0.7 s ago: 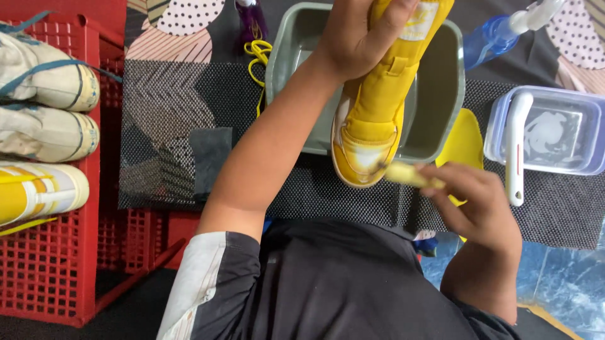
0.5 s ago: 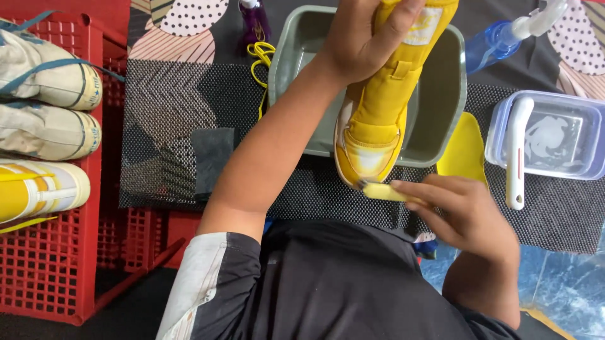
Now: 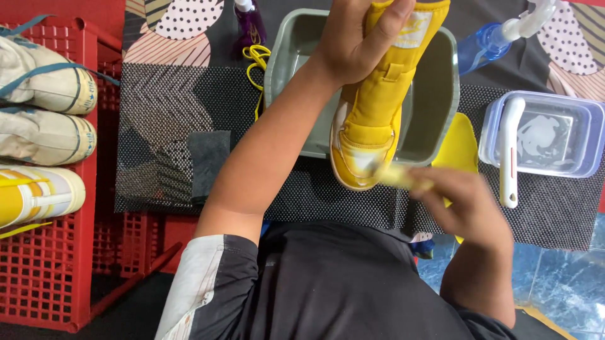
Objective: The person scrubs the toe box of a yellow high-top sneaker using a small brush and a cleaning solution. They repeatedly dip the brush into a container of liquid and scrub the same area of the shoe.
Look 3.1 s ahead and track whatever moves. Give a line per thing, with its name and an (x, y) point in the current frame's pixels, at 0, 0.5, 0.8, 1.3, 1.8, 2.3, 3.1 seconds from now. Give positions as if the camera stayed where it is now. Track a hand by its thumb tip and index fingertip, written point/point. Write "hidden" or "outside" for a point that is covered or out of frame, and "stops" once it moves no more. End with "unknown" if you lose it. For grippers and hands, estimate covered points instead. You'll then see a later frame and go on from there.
small pale yellow brush: (401, 178) (430, 168) (420, 168) (370, 184) (350, 176) (353, 179) (357, 154)
right hand: (428, 181)/(423, 162) (435, 192)/(432, 185) (434, 192)/(423, 172) (402, 200)/(388, 176) (394, 196)/(365, 164) (397, 198)/(368, 167) (393, 195)/(369, 154)

